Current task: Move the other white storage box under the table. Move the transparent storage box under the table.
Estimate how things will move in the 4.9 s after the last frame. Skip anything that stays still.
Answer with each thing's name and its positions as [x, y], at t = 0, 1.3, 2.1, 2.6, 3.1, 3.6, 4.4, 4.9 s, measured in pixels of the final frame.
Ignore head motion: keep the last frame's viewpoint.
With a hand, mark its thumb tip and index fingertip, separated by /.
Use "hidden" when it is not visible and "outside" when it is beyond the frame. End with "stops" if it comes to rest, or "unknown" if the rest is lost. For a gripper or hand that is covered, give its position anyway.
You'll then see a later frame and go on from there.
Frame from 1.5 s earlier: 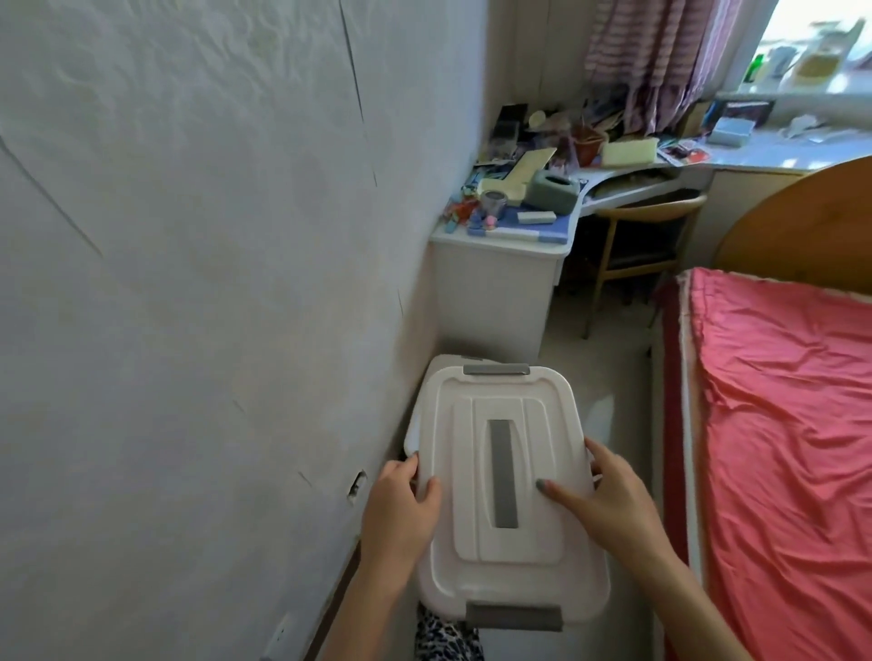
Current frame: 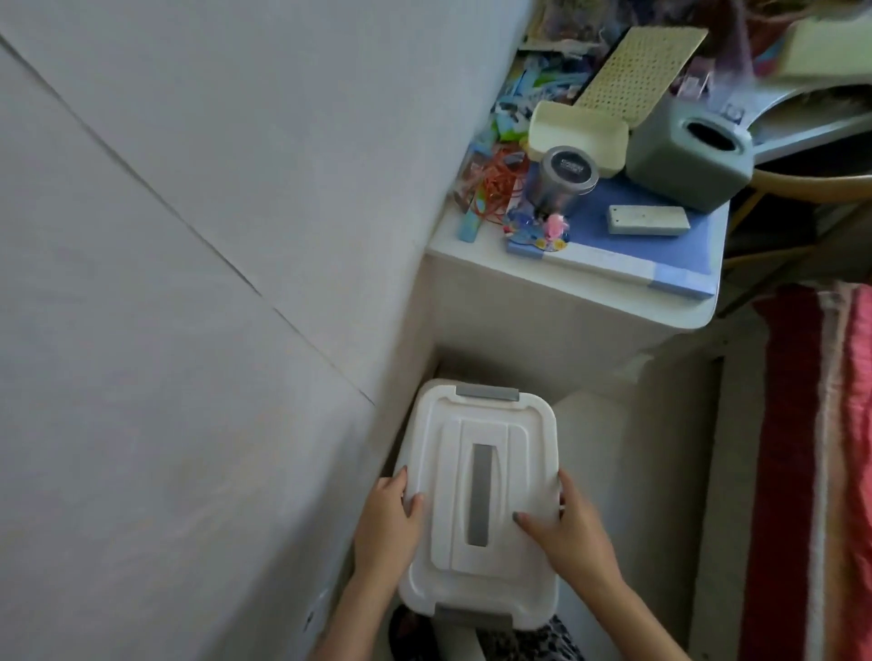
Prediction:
small white storage box with grey handle: [480, 502] [464, 470] [463, 467] [473, 471] [473, 471] [473, 471] [473, 471] hidden
left hand: [418, 488]/[409, 468] [431, 471]/[417, 449] [434, 470]/[412, 443] [452, 429]/[437, 411] [516, 408]/[501, 363] [611, 567]/[627, 473] unknown
right hand: [514, 513]/[551, 469] [483, 481]/[516, 455] [482, 486]/[514, 454] [500, 449]/[511, 423] [565, 421]/[588, 377] [678, 627]/[800, 567] unknown

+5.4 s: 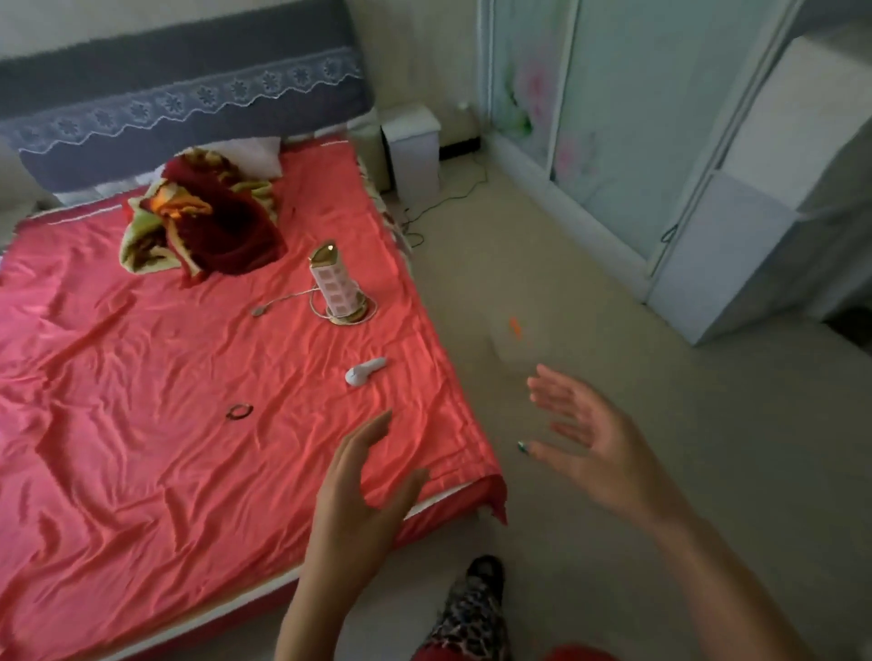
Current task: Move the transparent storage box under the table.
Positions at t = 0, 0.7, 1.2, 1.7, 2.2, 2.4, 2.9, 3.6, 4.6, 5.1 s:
transparent storage box with orange handle: [516, 331] [516, 331] [516, 331] [516, 331] [516, 331] [516, 331] [516, 331] [516, 331] [516, 326] [519, 288]
left hand: [424, 473]/[395, 413] [560, 246]/[546, 216] [554, 206]/[540, 182] [553, 160]/[534, 146] [522, 167]/[505, 156] [517, 180]/[500, 174] [505, 253]/[486, 253] [502, 323]/[479, 325] [502, 329]/[491, 328] [500, 288]/[484, 288]
right hand: [520, 452]/[533, 371] [620, 252]/[643, 205] [624, 189]/[639, 153] [607, 145]/[611, 117] [575, 156]/[576, 137] [559, 177]/[561, 164] [543, 253]/[552, 248] [534, 316]/[548, 310] [530, 321]/[540, 322] [534, 282]/[545, 283]

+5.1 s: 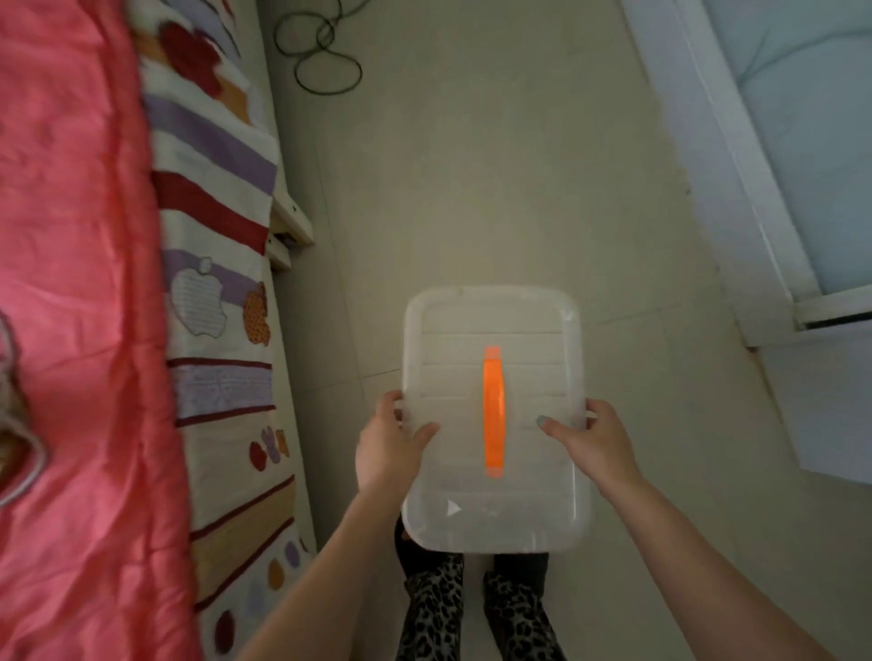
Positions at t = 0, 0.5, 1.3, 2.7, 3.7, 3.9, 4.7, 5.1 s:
transparent storage box with orange handle: [493, 416] [588, 517] hidden hidden hidden hidden hidden hidden
left hand: [438, 421]/[400, 392] [430, 515]/[332, 414] unknown
right hand: [538, 419]/[570, 404] [709, 507]/[775, 475] unknown

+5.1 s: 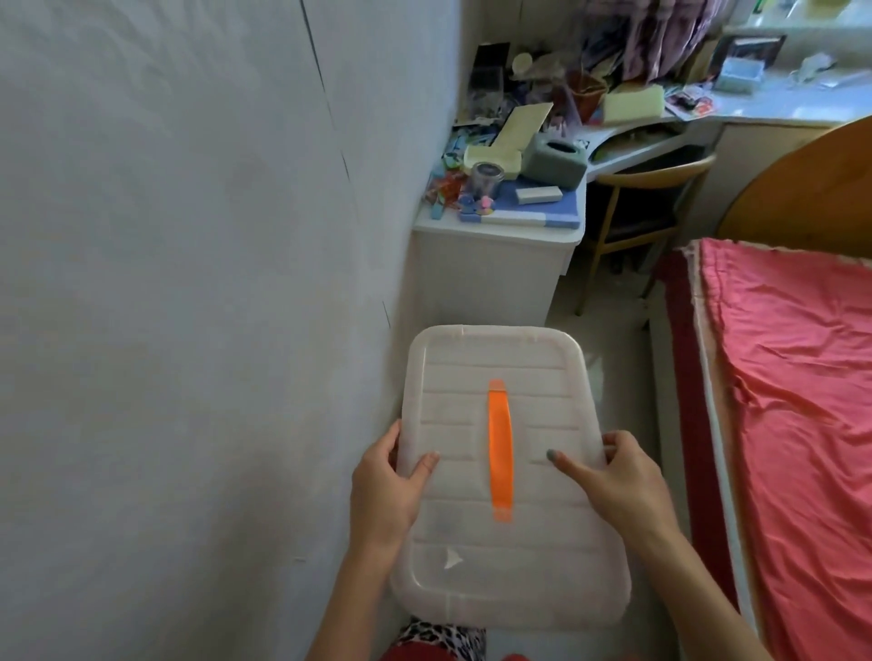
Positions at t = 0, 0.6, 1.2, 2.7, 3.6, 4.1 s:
transparent storage box with orange handle: [501, 462] [465, 350] [458, 349] [451, 365] stops
left hand: [436, 451]/[402, 414] [421, 345]/[405, 328] [424, 346]/[411, 334] [421, 364]/[404, 353] stops
right hand: [544, 452]/[591, 438] [499, 347]/[528, 341] [487, 354]/[506, 348] [475, 370]/[495, 365] [475, 371]/[500, 356] [474, 371]/[495, 356]

